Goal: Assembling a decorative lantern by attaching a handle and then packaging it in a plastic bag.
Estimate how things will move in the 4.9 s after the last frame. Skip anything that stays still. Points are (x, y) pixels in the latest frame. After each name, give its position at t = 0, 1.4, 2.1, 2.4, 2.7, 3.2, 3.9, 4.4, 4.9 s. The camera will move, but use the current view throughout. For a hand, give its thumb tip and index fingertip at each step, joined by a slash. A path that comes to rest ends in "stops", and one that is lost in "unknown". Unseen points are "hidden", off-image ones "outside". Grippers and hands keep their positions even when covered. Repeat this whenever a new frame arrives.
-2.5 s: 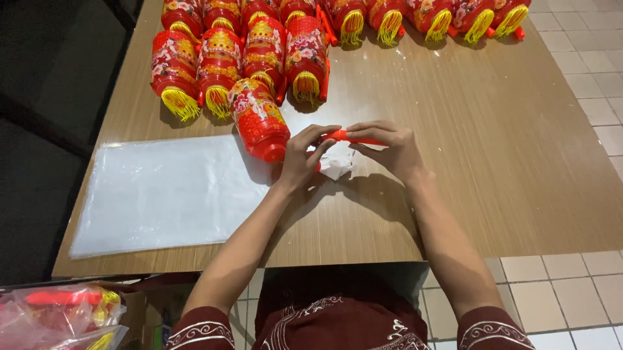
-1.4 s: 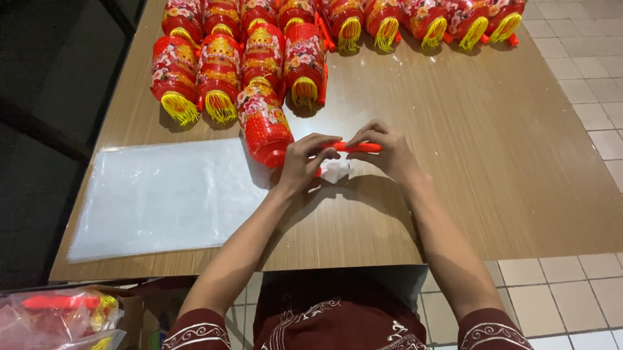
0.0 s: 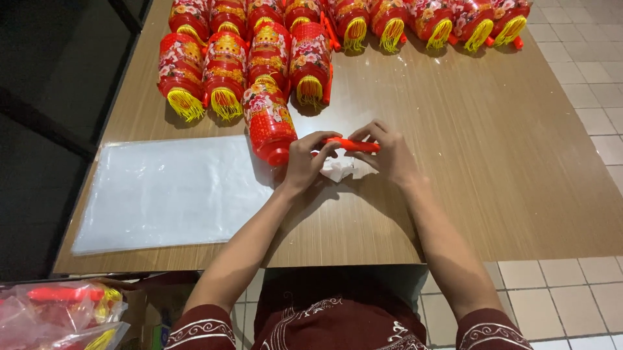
red decorative lantern with yellow tassel: (269, 123) (269, 123) (269, 123) (269, 123) (267, 126) (345, 132) (322, 109) (322, 117) (324, 109)
red plastic lantern handle: (351, 145) (348, 147) (351, 141) (353, 147) (364, 126) (414, 115) (395, 109) stops
left hand: (340, 142)/(340, 136) (340, 150)/(342, 137) (341, 148)/(341, 129) (339, 148)/(339, 137) (339, 138)/(340, 113) (326, 156)/(316, 99) (286, 113)/(316, 108) (284, 115)/(317, 108) (285, 112)/(320, 104)
right hand: (348, 153)/(352, 138) (347, 148)/(345, 145) (350, 145)/(349, 136) (348, 150)/(349, 149) (370, 127)/(369, 148) (428, 116)/(400, 122) (401, 110)/(381, 107) (407, 104)/(386, 103) (406, 104)/(385, 104)

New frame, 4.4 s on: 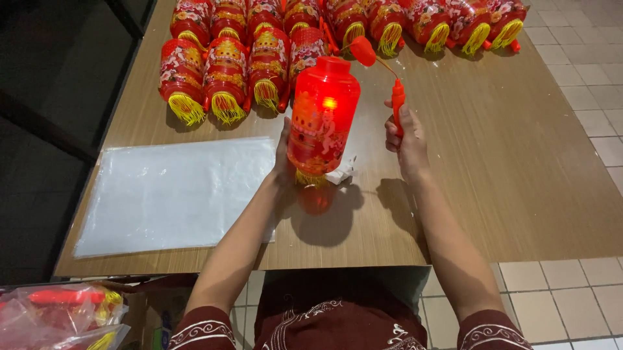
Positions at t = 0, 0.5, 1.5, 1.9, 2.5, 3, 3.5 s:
red decorative lantern with yellow tassel: (322, 118) (324, 110) (303, 116) (300, 124) stops
red plastic lantern handle: (398, 107) (398, 108) (349, 147) stops
left hand: (284, 116)/(317, 108) (285, 112)/(320, 105) (341, 154)/(341, 131) (341, 160)/(329, 144) (343, 155)/(330, 141) (342, 151)/(334, 137) (339, 149)/(336, 135)
right hand: (406, 104)/(386, 104) (405, 104)/(384, 105) (346, 149)/(344, 141) (345, 154)/(347, 140) (346, 149)/(347, 138) (348, 145)/(349, 140) (343, 149)/(345, 142)

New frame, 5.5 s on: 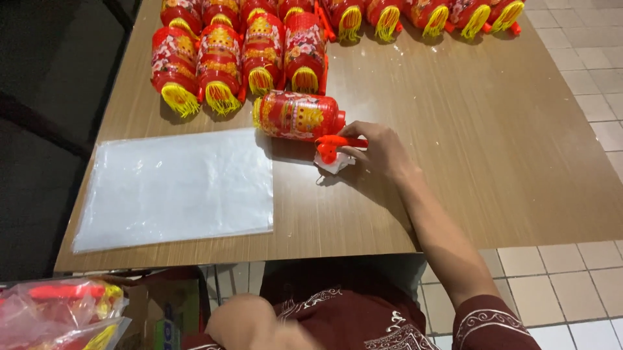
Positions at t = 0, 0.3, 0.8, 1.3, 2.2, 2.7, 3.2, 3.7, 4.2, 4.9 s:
red plastic lantern handle: (346, 142) (352, 126) (349, 138) (352, 137) (318, 131) (300, 123) (319, 130) (325, 124) (374, 120) (358, 128)
pair of blue batteries: hidden hidden hidden hidden (345, 149) (344, 144) (338, 167) stops
right hand: (339, 149)/(340, 134) (337, 141)/(340, 126) (343, 142)/(344, 132) (340, 141)/(345, 129) (334, 129)/(325, 134) (338, 150)/(338, 146) (337, 171)/(337, 157) (335, 160)/(340, 142) (369, 111)/(364, 110) (346, 131)/(347, 127)

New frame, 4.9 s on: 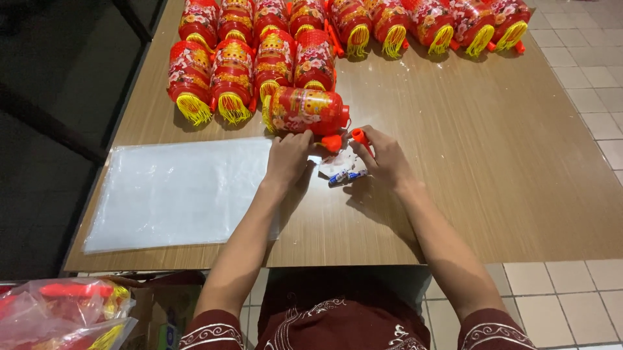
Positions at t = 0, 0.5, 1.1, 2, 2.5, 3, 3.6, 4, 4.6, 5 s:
red plastic lantern handle: (363, 141) (360, 140) (355, 146) stops
left hand: (310, 155)/(308, 144) (311, 125)/(286, 117) (306, 124)/(267, 116) (340, 148)/(339, 128) (336, 149)/(339, 135) stops

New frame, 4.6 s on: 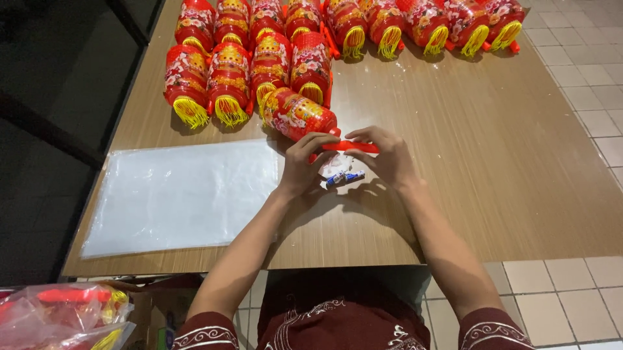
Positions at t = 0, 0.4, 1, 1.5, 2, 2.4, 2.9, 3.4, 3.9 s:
red decorative lantern with yellow tassel: (298, 115) (298, 115) (298, 115) (299, 120) (305, 145) (297, 165) (292, 164) (292, 157) (297, 122)
red plastic lantern handle: (352, 147) (350, 147) (348, 148) (387, 125) (336, 146) (321, 176) stops
clear plastic bag: (182, 197) (182, 197) (182, 197) (182, 197) (182, 197) (182, 197) (173, 205) stops
left hand: (336, 151)/(338, 140) (336, 151)/(337, 138) (336, 153)/(337, 141) (288, 139)/(300, 98) (298, 127)/(297, 122) (271, 126)/(269, 152) (249, 184)/(246, 175) (237, 174)/(232, 162) (223, 165)/(218, 151)
right hand: (345, 151)/(347, 138) (343, 152)/(345, 138) (346, 147)/(347, 145) (401, 127)/(389, 121) (336, 150)/(341, 138) (323, 153)/(330, 152) (293, 153)/(322, 119) (297, 146)/(319, 119) (320, 123)/(328, 102)

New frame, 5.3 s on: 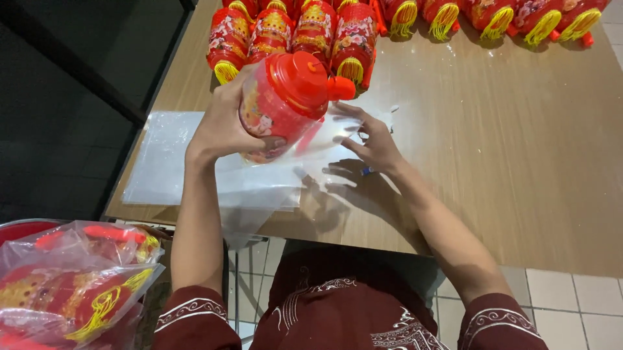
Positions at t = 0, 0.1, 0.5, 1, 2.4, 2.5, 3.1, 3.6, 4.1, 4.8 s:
red decorative lantern with yellow tassel: (282, 105) (285, 105) (298, 125) (305, 121) (312, 128) (315, 131) (326, 124) (326, 127) (319, 135) (322, 131)
red plastic lantern handle: (309, 137) (323, 140) (388, 100) (334, 162) (346, 141) (348, 146) (362, 151) (359, 155) (355, 159) (353, 149)
clear plastic bag: (268, 165) (271, 166) (280, 171) (286, 165) (318, 86) (317, 85) (321, 89) (326, 89) (308, 89) (316, 85)
left hand: (290, 145)/(281, 70) (289, 146)/(283, 73) (300, 155)/(301, 92) (315, 155)/(309, 82) (306, 115)/(290, 76) (307, 103)/(298, 80) (290, 143)/(278, 116) (287, 132)/(276, 116) (285, 91)/(286, 96) (294, 80)/(298, 64)
right hand: (336, 138)/(333, 104) (332, 144)/(331, 108) (391, 97)/(411, 71) (372, 127)/(360, 103) (348, 76)/(342, 110) (349, 73)/(351, 109) (380, 72)/(370, 57) (386, 72)/(377, 57) (369, 72)/(360, 65) (367, 67)/(365, 55)

